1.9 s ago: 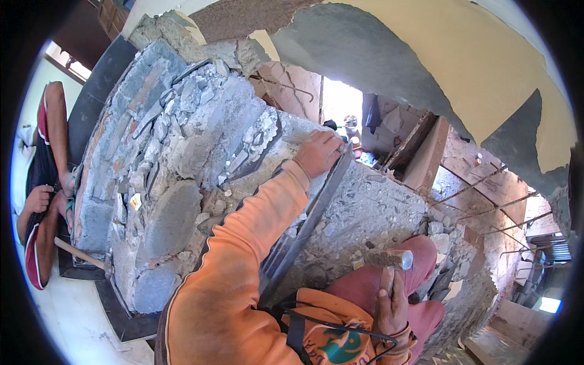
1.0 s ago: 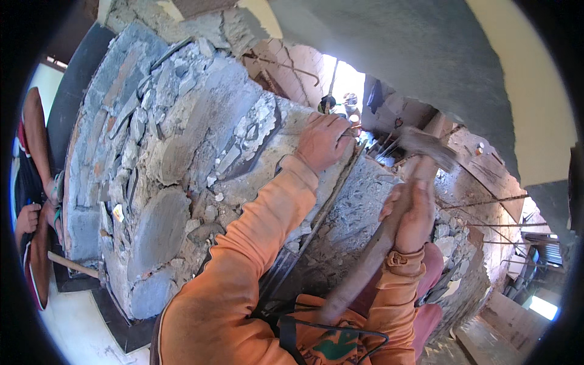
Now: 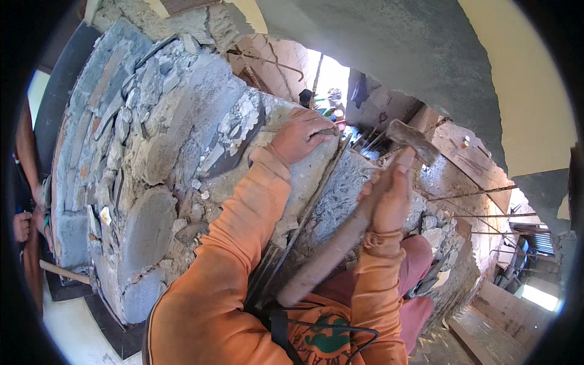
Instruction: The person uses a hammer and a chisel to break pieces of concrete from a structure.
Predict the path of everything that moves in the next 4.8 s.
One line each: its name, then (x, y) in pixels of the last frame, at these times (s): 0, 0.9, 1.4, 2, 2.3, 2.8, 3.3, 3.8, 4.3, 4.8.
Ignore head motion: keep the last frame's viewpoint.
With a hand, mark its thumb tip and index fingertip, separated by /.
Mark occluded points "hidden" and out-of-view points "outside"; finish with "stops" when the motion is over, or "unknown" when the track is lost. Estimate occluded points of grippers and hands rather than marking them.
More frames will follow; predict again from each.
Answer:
wooden-handled sledge hammer: (372, 199) (344, 205) (354, 225) (344, 213) (370, 240) (337, 256) stops
steel rod chisel: (325, 132) (311, 135) (310, 136) (312, 137) (310, 137) (286, 135) (306, 135) (303, 144) (309, 156) (296, 153)
left hand: (326, 138)/(327, 126) (317, 143)/(321, 131) (315, 143)/(316, 133) (318, 141)/(319, 130) (317, 144)/(319, 132) (325, 153)/(332, 154) (365, 248)/(375, 253) (366, 225)/(370, 219) (371, 233)/(378, 226) (361, 224)/(369, 219)
right hand: (376, 162)/(360, 163) (359, 158)/(351, 156) (360, 179)/(351, 175) (357, 163)/(353, 158) (372, 203)/(366, 205) (352, 159)/(351, 151) (319, 143)/(331, 132) (318, 153)/(331, 146) (315, 155)/(331, 150) (306, 157)/(319, 154)

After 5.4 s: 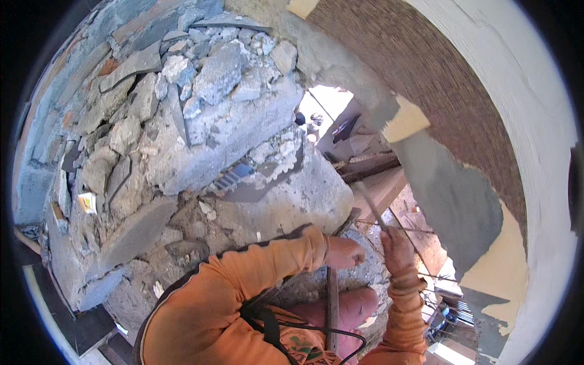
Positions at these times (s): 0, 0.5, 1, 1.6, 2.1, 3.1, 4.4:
wooden-handled sledge hammer: (332, 297) (331, 312) (344, 298) (306, 218) (276, 262) (283, 213) (283, 231)
steel rod chisel: (374, 211) (351, 262) (209, 232) (222, 223) (256, 276) (283, 299) (279, 307)
left hand: (356, 265)/(360, 261) (352, 267)/(355, 273) (204, 223)/(215, 233) (224, 217)/(235, 225) (251, 285)/(247, 287) (276, 308)/(270, 312) (273, 316)/(266, 320)
right hand: (380, 236)/(380, 232) (341, 292)/(347, 285) (334, 293)/(345, 281) (307, 167)/(312, 171) (271, 245)/(274, 233) (285, 195)/(298, 178) (273, 220)/(281, 215)

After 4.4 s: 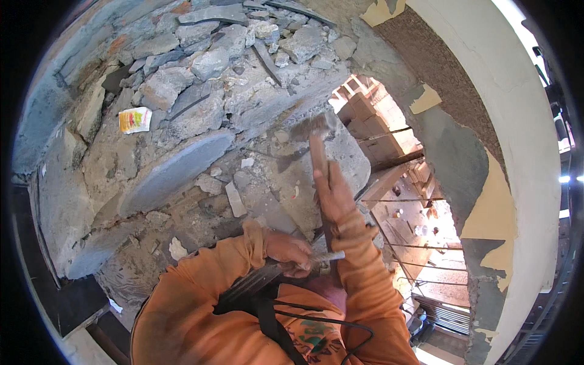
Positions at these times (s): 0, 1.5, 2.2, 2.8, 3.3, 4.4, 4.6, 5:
wooden-handled sledge hammer: (322, 182) (307, 221) (342, 240) stops
steel rod chisel: (312, 260) (311, 269) (353, 269) (352, 200) (343, 171) (334, 159) (335, 162) (338, 173)
left hand: (308, 270)/(297, 277) (311, 280)/(293, 285) (339, 269)/(338, 260) (348, 196)/(356, 186) (339, 193)/(334, 193) (339, 166)/(344, 171) (335, 165)/(342, 169) (335, 161)/(341, 164)
right hand: (313, 173)/(317, 172) (305, 204)/(299, 205) (356, 279)/(364, 254) (359, 210)/(373, 186) (359, 197)/(360, 180) (340, 180)/(341, 174) (342, 175)/(343, 169) (349, 200)/(358, 192)

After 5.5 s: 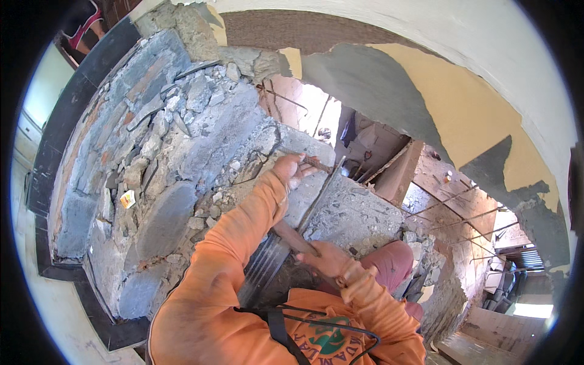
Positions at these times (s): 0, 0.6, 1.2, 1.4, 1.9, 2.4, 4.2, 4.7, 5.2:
wooden-handled sledge hammer: (294, 239) (393, 226) (343, 221) (356, 227) (349, 225) (368, 221) (370, 211) (371, 204) (354, 206)
steel rod chisel: (306, 160) (308, 155) (301, 156) (305, 155) (299, 152) (306, 153) (311, 149) (308, 146) (304, 147)
left hand: (303, 154)/(308, 155) (301, 150)/(306, 149) (301, 151)/(308, 150) (299, 151)/(306, 150) (293, 146)/(298, 143) (298, 146)/(304, 142) (304, 144)/(312, 141) (305, 139)/(309, 138) (298, 139)/(302, 137)
right hand: (300, 257)/(309, 259) (374, 254)/(380, 247) (334, 236)/(339, 231) (335, 237)/(337, 236) (334, 246)/(337, 239) (335, 237)/(340, 233) (352, 240)/(355, 231) (349, 219)/(349, 220) (344, 218)/(345, 219)

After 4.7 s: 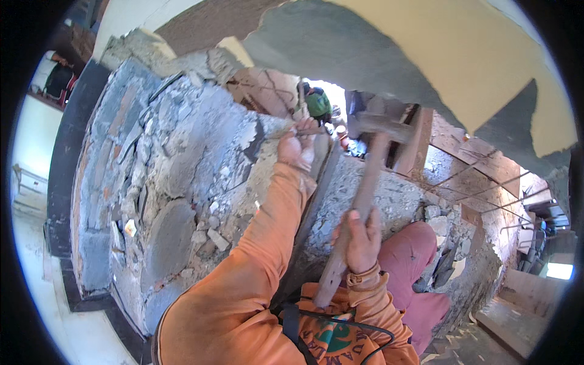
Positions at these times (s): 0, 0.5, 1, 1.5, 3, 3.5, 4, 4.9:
wooden-handled sledge hammer: (362, 196) (340, 199) (351, 200) (367, 212) (380, 238) (391, 242) (379, 251) (381, 254)
steel rod chisel: (299, 132) (297, 135) (301, 136) (298, 139) (305, 129) (307, 174) (312, 128) (282, 159)
left hand: (294, 126)/(298, 124) (289, 127)/(292, 124) (292, 123)/(292, 124) (300, 135)/(313, 133) (308, 134)/(309, 124) (304, 170)/(312, 161) (314, 134)/(321, 123) (294, 176)/(292, 149)
right hand: (350, 211)/(351, 211) (346, 209)/(348, 209) (343, 213)/(347, 213) (360, 243)/(375, 225) (375, 257)/(385, 236) (380, 261)/(387, 241) (371, 269)/(372, 255) (305, 186)/(307, 171)

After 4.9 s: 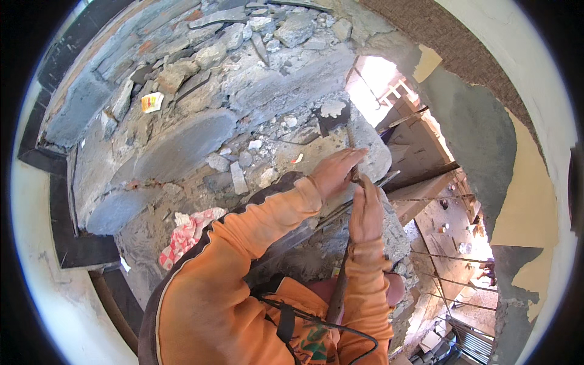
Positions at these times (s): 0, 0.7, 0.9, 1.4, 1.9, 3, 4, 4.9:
wooden-handled sledge hammer: (339, 290) (339, 290) (339, 290) (339, 290) (339, 290) (392, 239) (351, 129) (333, 164)
steel rod chisel: (352, 153) (356, 156) (351, 141) (351, 145) (353, 145) (333, 168) (360, 259) (360, 276)
left hand: (346, 172)/(365, 152) (351, 173)/(349, 149) (348, 162)/(345, 141) (348, 158)/(357, 145) (344, 151)/(361, 147) (325, 185)/(335, 197) (338, 271)/(344, 281) (338, 282)/(345, 292)
right hand: (359, 191)/(365, 178) (366, 177)/(369, 175) (366, 156)/(368, 153) (364, 161)/(366, 164) (364, 161)/(366, 156) (376, 244)/(396, 229) (348, 140)/(361, 127) (327, 171)/(335, 158)

